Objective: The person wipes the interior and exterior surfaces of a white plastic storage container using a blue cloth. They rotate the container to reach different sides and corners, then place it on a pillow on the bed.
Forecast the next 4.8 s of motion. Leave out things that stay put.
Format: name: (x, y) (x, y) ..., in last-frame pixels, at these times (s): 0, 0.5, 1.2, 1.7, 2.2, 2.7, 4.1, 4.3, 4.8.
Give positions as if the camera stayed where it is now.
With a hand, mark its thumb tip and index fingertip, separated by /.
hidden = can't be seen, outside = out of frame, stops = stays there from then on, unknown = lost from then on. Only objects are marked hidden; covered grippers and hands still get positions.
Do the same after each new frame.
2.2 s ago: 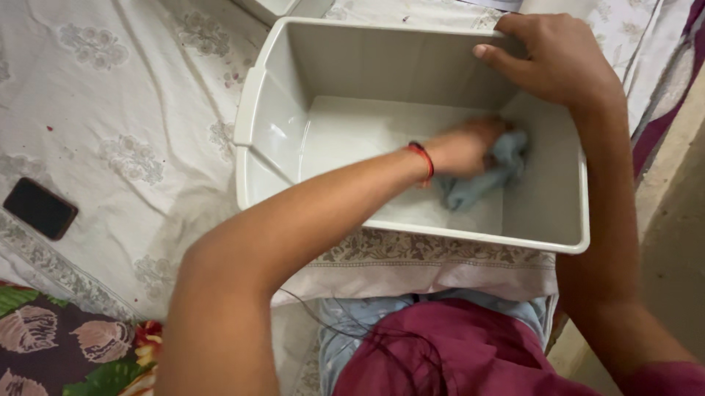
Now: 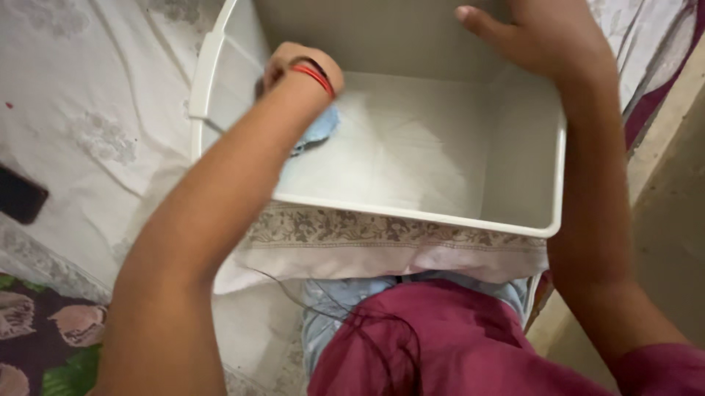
blue cloth: (315, 128) (450, 200) (348, 136) stops
left hand: (333, 92)/(332, 93) (452, 196)/(449, 168) (342, 139)/(336, 103) stops

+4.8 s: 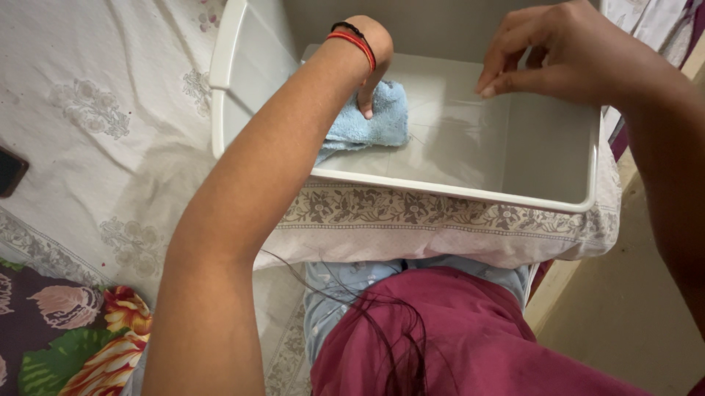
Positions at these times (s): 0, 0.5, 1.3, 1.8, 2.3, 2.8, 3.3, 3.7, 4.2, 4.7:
white plastic storage container: (409, 73) (409, 73) (409, 73) (409, 73) (409, 73) (408, 67) (416, 52) (410, 48) (410, 58) (413, 90)
blue cloth: (368, 119) (368, 118) (367, 116) (366, 113) (363, 115) (465, 143) (382, 135) (392, 78) (389, 159) (439, 102)
left hand: (361, 121)/(350, 88) (362, 121)/(350, 86) (358, 120)/(347, 89) (357, 116)/(350, 84) (358, 114)/(354, 85) (447, 144)/(474, 119) (384, 152)/(394, 116) (410, 55)/(406, 59) (403, 159)/(367, 146) (455, 96)/(448, 88)
right hand: (491, 91)/(486, 83) (491, 83)/(488, 72) (536, 154)/(480, 146) (489, 229)/(457, 234) outside (479, 59)/outside (502, 26)/outside (513, 29)/outside (505, 42)/outside outside

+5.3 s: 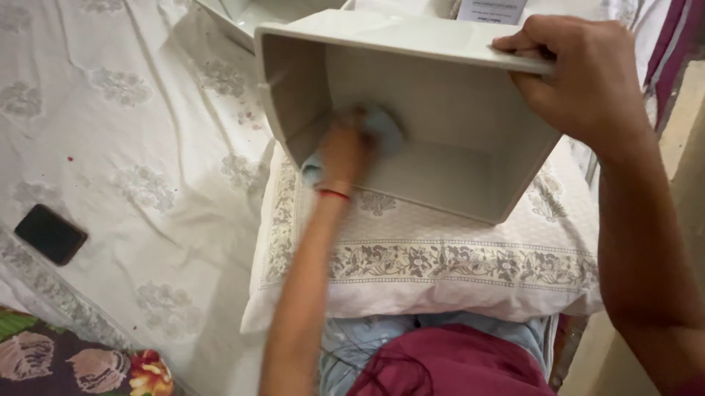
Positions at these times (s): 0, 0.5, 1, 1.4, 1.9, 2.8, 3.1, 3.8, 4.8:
white plastic storage container: (416, 112) (415, 114) (415, 111) (401, 108) (409, 112) (415, 114) (406, 112) (401, 103) (391, 72)
blue cloth: (363, 137) (340, 145) (333, 144) (436, 160) (331, 139) (354, 142) (376, 125) (441, 198) (376, 175)
left hand: (380, 136)/(367, 119) (364, 138)/(364, 124) (382, 134)/(378, 125) (460, 157)/(457, 138) (361, 129)/(356, 112) (334, 128)/(343, 106) (375, 129)/(374, 112) (435, 192)/(437, 167) (428, 169)/(432, 156)
right hand: (523, 62)/(516, 55) (537, 69)/(523, 56) (525, 66)/(508, 51) (518, 65)/(503, 52) (523, 59)/(508, 47) (520, 58)/(514, 49) (526, 58)/(512, 49) (530, 50)/(534, 67) (459, 111)/(475, 91)

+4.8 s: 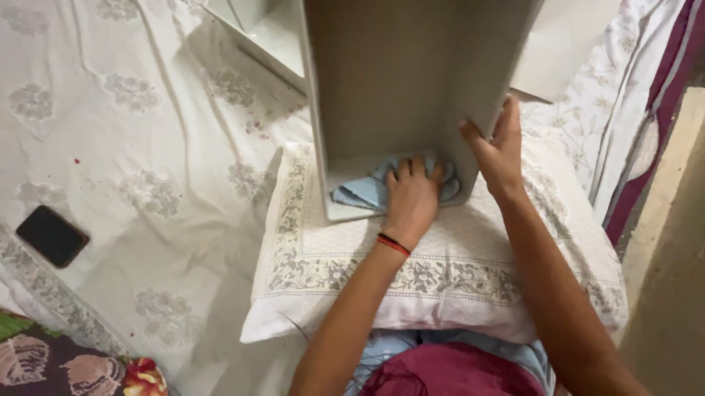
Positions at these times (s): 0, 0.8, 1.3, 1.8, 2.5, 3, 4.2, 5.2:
blue cloth: (383, 185) (385, 185) (343, 151) (345, 200) (387, 182) (440, 162) (454, 171) (341, 151)
left hand: (434, 181)/(439, 168) (437, 183)/(441, 166) (393, 141)/(394, 123) (358, 201)/(356, 183) (430, 140)/(426, 141) (434, 149)/(426, 149) (455, 179)/(447, 142) (351, 156)/(332, 126)
right hand: (467, 125)/(483, 106) (467, 127)/(472, 138) (465, 135)/(467, 139) (461, 134)/(465, 145) (466, 125)/(470, 140) (463, 129)/(466, 140) (451, 146)/(433, 151) (500, 135)/(503, 127)

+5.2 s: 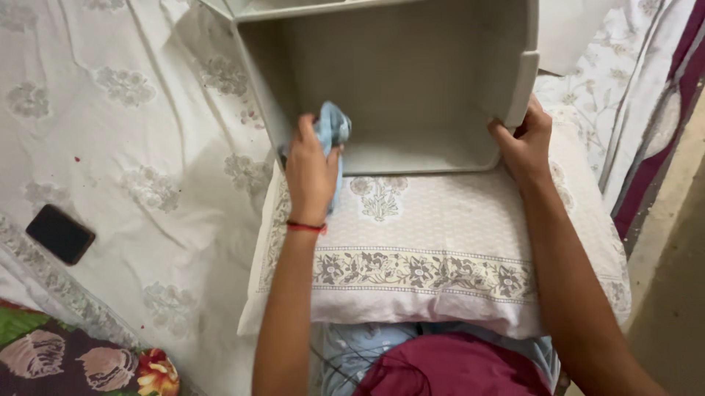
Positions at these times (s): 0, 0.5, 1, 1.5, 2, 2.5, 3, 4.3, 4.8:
white plastic storage container: (391, 79) (385, 85) (383, 80) (380, 80) (389, 81) (391, 78) (388, 80) (377, 76) (384, 76)
blue cloth: (328, 143) (356, 161) (324, 149) (419, 147) (351, 144) (416, 145) (308, 151) (414, 139) (421, 174)
left hand: (339, 148)/(317, 118) (395, 138)/(391, 131) (331, 124)/(327, 121) (466, 136)/(459, 123) (353, 138)/(349, 130) (455, 128)/(448, 118) (328, 127)/(328, 132) (445, 129)/(448, 122) (464, 157)/(467, 153)
right hand: (493, 120)/(496, 111) (479, 141)/(473, 133) (483, 138)/(476, 123) (475, 136)/(476, 123) (478, 135)/(475, 126) (477, 135)/(478, 132) (478, 135)/(474, 129) (475, 124)/(475, 123) (476, 122)/(475, 116)

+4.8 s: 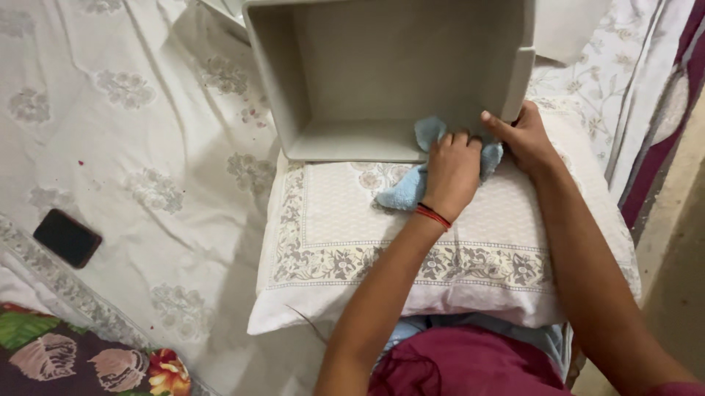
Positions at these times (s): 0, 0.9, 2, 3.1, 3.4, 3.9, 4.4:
white plastic storage container: (392, 73) (381, 82) (405, 63) (405, 75) (403, 77) stops
blue cloth: (430, 169) (417, 176) (381, 147) (422, 149) (383, 150) (402, 148) (399, 183)
left hand: (473, 152)/(476, 148) (468, 165)/(466, 160) (380, 138)/(379, 133) (438, 151)/(433, 137) (386, 144)/(382, 125) (441, 132)/(438, 124) (406, 168)/(404, 155)
right hand: (485, 116)/(484, 110) (423, 23)/outside (470, 101)/(473, 116) (465, 111)/(465, 111) (465, 110)/(466, 114) (467, 107)/(466, 105) (464, 112)/(465, 114)

